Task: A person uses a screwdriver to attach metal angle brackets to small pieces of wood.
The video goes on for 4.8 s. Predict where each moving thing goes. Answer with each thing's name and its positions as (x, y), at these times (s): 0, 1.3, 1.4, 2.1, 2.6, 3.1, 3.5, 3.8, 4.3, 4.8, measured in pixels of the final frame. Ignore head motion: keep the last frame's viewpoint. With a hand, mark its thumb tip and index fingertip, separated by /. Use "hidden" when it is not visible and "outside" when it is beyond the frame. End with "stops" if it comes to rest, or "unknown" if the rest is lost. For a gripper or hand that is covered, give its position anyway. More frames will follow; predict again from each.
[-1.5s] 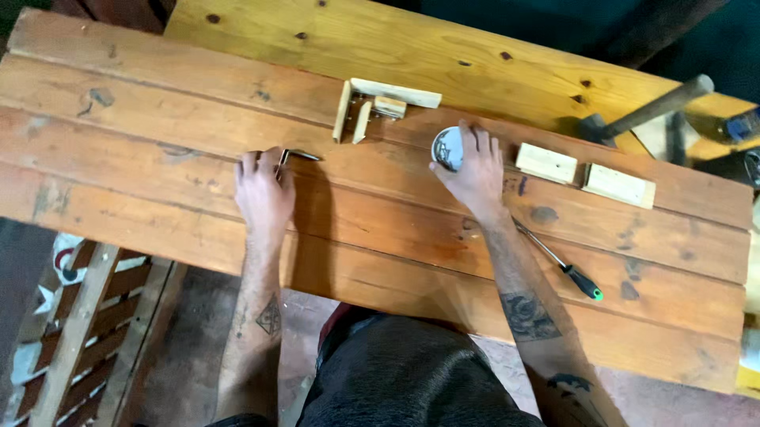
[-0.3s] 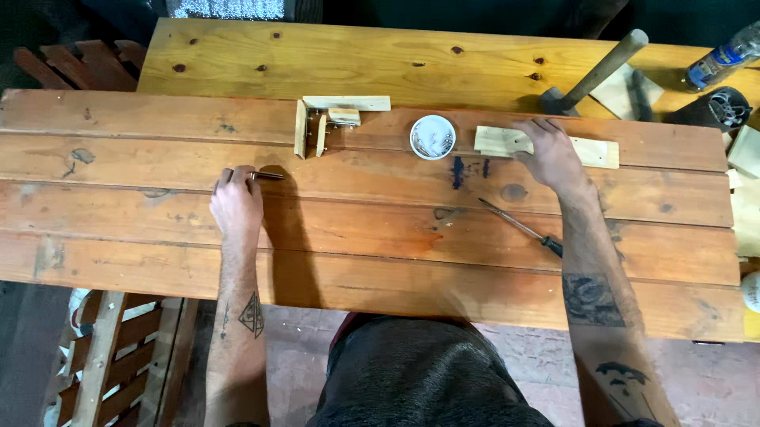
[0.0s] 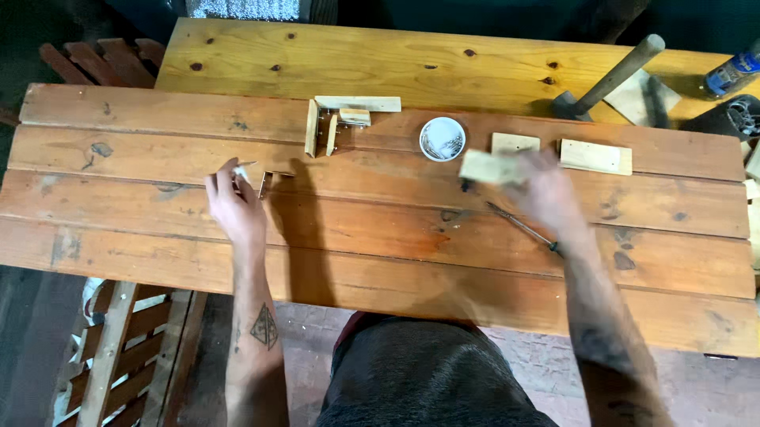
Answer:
small wooden block with holes: (493, 167) (412, 228) stops
small wooden block with holes: (515, 144) (515, 144) (515, 144) (476, 163) (447, 156) (506, 168) stops
metal angle bracket: (241, 171) (415, 206) (412, 209) (412, 214) (413, 216) (418, 214) (420, 212) stops
left hand: (240, 180)/(240, 161) (416, 199)/(414, 193) (411, 201)/(410, 195) (410, 204)/(409, 200) (411, 208)/(410, 202) (418, 204)/(417, 198) (419, 204)/(417, 198) (419, 201)/(417, 196) (421, 201)/(421, 194) (416, 202)/(415, 187)
right hand: (506, 188)/(506, 160) (481, 193)/(480, 193) (524, 163)/(517, 149) (476, 155)/(469, 133) (459, 147)/(451, 134) (528, 168)/(536, 155) (415, 251)/(419, 229) (415, 250)/(419, 231) (415, 247)/(419, 229) (414, 247)/(421, 225)

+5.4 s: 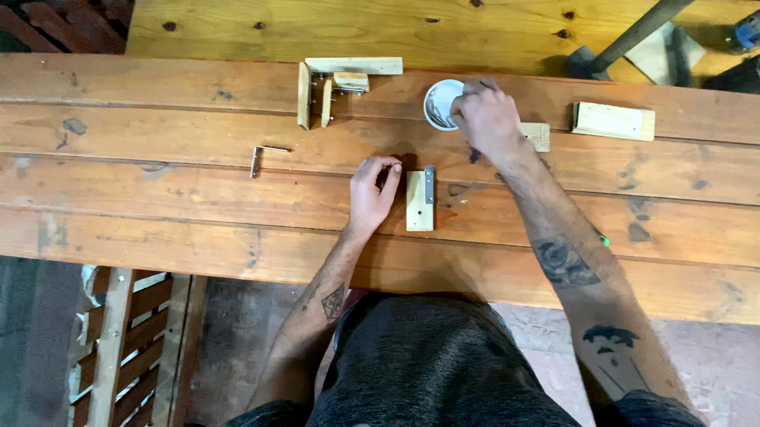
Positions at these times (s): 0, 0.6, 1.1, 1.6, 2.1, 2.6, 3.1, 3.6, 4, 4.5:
black and green screwdriver: (584, 227) (584, 227) (584, 227) (584, 227) (584, 227) (584, 227) (530, 179) (310, 169) (320, 177) (348, 167)
small metal screw: hidden (448, 167) (432, 181) (427, 180) stops
left hand: (397, 165)/(399, 163) (430, 198)/(425, 183) (432, 201)/(424, 180) (429, 197)/(424, 179) (424, 184)/(421, 178) stops
right hand: (456, 109)/(458, 114) (455, 165)/(453, 157) (435, 185)/(434, 178) (428, 182)/(437, 175) (427, 185)/(432, 175) (481, 181)/(488, 161) (572, 217)/(573, 195) (479, 160)/(493, 125) (472, 158)/(476, 125) (447, 164)/(461, 148)

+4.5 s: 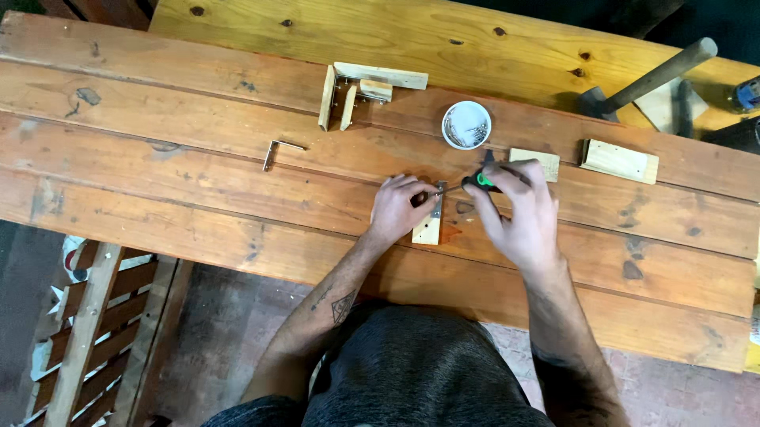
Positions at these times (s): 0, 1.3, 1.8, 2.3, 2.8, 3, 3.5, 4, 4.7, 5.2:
black and green screwdriver: (464, 184) (471, 172) (477, 172) (483, 172) (481, 174) (480, 162) (473, 141) (463, 150) (424, 160) (444, 158)
right hand: (472, 184)/(488, 170) (467, 186)/(455, 163) (453, 194)/(448, 179) (480, 188)/(466, 159) (463, 194)/(455, 175) (468, 194)/(451, 174) (450, 179)/(458, 160) (463, 178)/(476, 176) (479, 182)/(479, 206) (494, 203)/(487, 220)

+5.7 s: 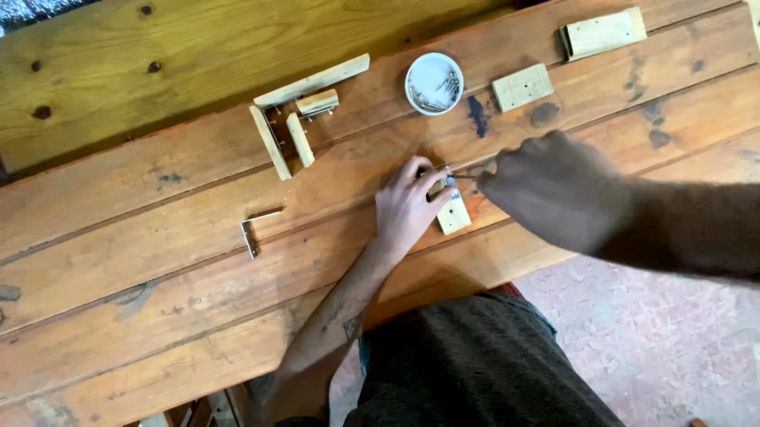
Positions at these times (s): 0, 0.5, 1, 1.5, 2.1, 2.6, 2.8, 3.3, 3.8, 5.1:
black and green screwdriver: (483, 178) (620, 147) (564, 159) (593, 183) (593, 183) (593, 183) (593, 183) (593, 183) (593, 183) (542, 182)
small metal screw: hidden hidden hidden hidden (452, 103) (458, 198) stops
left hand: (453, 190)/(445, 175) (455, 192)/(448, 176) (457, 186)/(449, 170) (452, 187)/(448, 175) (454, 193)/(448, 178) (448, 191)/(444, 182) (450, 192)/(445, 183) (448, 196)/(444, 185) (455, 199)/(447, 198) (456, 200)/(452, 198)
right hand: (527, 202)/(498, 184) (608, 147)/(616, 136) (558, 162)/(556, 151) (457, 74)/(454, 72) (455, 113)/(451, 99) (466, 195)/(456, 189) (463, 199)/(452, 191) (459, 201)/(455, 191) (477, 193)/(474, 184) (580, 174)/(572, 190)

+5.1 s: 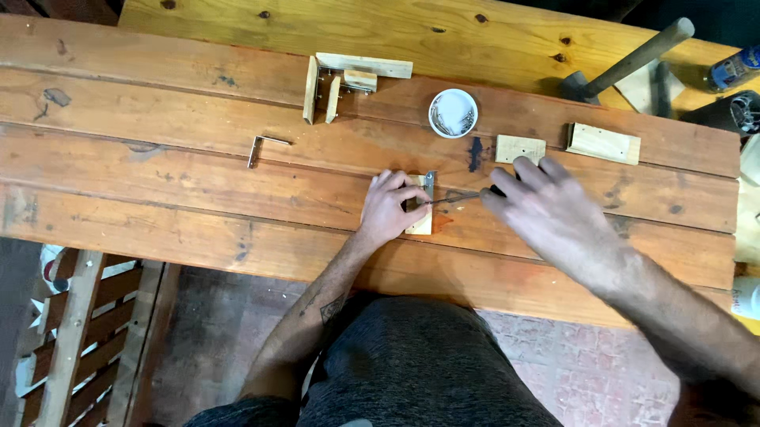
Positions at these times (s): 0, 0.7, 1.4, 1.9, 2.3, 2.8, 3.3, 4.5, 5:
black and green screwdriver: (484, 193) (431, 199) (450, 194) (440, 197) (434, 200) (448, 190) (435, 195) stops
left hand: (427, 206)/(424, 201) (428, 205)/(422, 201) (426, 205)/(423, 204) (426, 204)/(424, 202) (425, 204)/(425, 201) (426, 204)/(426, 202) (426, 202)/(426, 202) (425, 215)/(429, 192) (435, 229)/(433, 187)
right hand: (515, 200)/(505, 211) (457, 206)/(468, 223) (475, 188)/(483, 194) (474, 190)/(476, 205) (461, 213)/(471, 227) (451, 188)/(471, 191) (467, 182)/(469, 196) (485, 191)/(463, 191) (463, 186)/(470, 204)

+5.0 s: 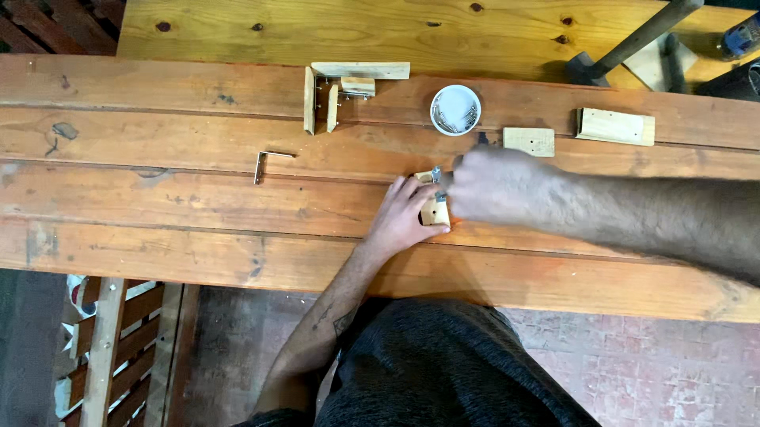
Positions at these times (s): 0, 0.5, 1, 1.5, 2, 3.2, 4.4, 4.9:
black and green screwdriver: (448, 194) (447, 193) (455, 190) (457, 187) (459, 184) (459, 179) (456, 183) (477, 179)
right hand: (474, 187)/(482, 205) (465, 177)/(477, 192) (465, 183)/(492, 181) (471, 174)/(473, 191) (467, 180)/(476, 172) (462, 173)/(478, 169) (476, 170)/(489, 176) (476, 183)/(508, 185)

